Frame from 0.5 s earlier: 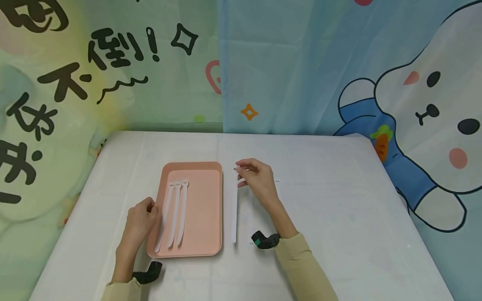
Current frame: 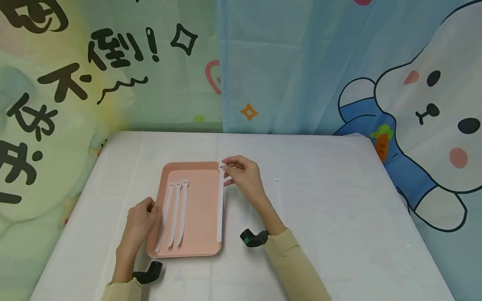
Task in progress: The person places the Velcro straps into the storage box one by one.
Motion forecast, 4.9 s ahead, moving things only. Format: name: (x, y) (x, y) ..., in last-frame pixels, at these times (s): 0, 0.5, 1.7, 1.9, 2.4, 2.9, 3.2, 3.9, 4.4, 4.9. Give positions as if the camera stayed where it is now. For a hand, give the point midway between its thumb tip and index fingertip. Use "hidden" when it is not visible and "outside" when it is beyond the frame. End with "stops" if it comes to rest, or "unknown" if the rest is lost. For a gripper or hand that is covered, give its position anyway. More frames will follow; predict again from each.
white Velcro strap: (221, 203) (203, 205) (191, 206) stops
right hand: (233, 164) (218, 167) (206, 171) (206, 172) (208, 173) (210, 173) (219, 171) (256, 170) (262, 170) (260, 174)

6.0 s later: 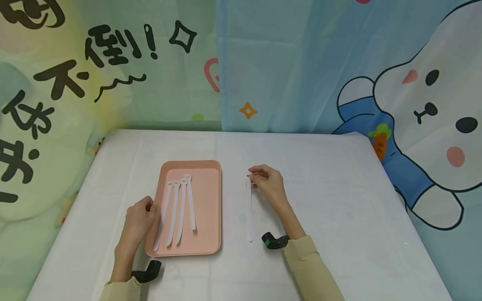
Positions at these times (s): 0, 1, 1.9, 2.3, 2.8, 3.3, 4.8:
white Velcro strap: (249, 208) (244, 196) (223, 193) (209, 197) (202, 208) (204, 209) (206, 211)
right hand: (259, 172) (254, 160) (233, 153) (219, 160) (212, 171) (213, 174) (277, 171)

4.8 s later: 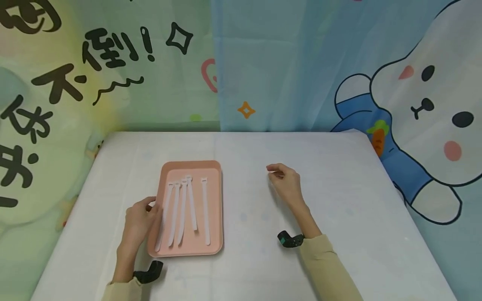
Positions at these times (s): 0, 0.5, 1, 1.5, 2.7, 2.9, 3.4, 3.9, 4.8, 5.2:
white Velcro strap: (280, 210) (280, 210) (284, 210) (288, 210) hidden hidden (271, 204) (252, 202) (218, 203) (215, 205)
right hand: (276, 170) (287, 173) (286, 178) (286, 179) (285, 169) (278, 166) (261, 162) (250, 159) (227, 161) (221, 168)

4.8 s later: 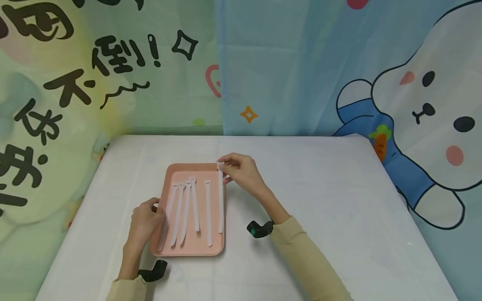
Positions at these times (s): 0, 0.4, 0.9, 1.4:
white Velcro strap: (221, 198) (218, 203) (216, 211) (218, 215)
right hand: (229, 164) (224, 170) (222, 178) (223, 183)

